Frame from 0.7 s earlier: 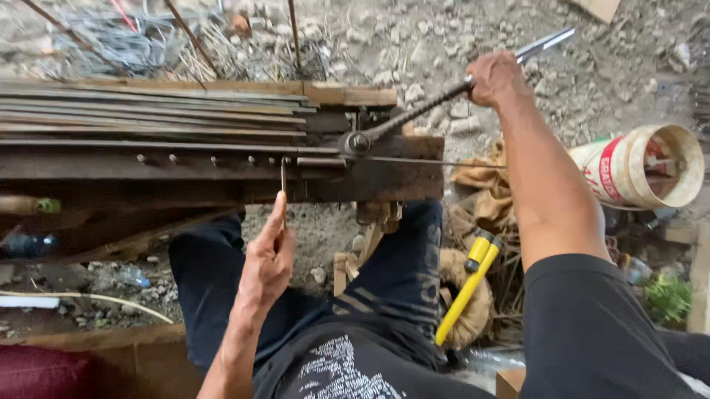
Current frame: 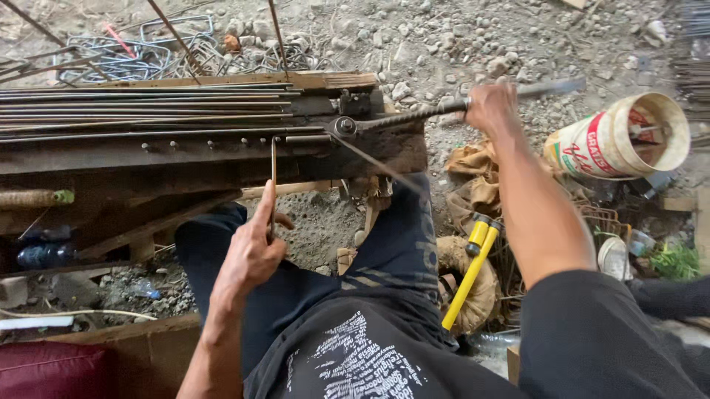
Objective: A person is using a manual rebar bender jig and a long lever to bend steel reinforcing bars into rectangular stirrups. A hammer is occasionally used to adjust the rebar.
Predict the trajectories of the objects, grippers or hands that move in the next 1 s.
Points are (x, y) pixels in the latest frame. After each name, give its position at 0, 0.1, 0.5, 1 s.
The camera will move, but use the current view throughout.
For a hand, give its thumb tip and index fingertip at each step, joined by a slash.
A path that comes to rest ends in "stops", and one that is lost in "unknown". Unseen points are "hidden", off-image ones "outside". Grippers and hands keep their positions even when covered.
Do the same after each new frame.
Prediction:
long steel bending lever: (464, 104) (463, 134) (472, 144) (471, 190)
thin bent rebar rod: (338, 140) (337, 152) (337, 146) (333, 154)
left hand: (274, 247)/(271, 179) (276, 254)/(271, 185) (285, 248)/(279, 215) (277, 243)/(287, 216)
right hand: (458, 120)/(477, 120) (463, 144)/(477, 142) (476, 162)/(487, 168) (460, 198)/(477, 189)

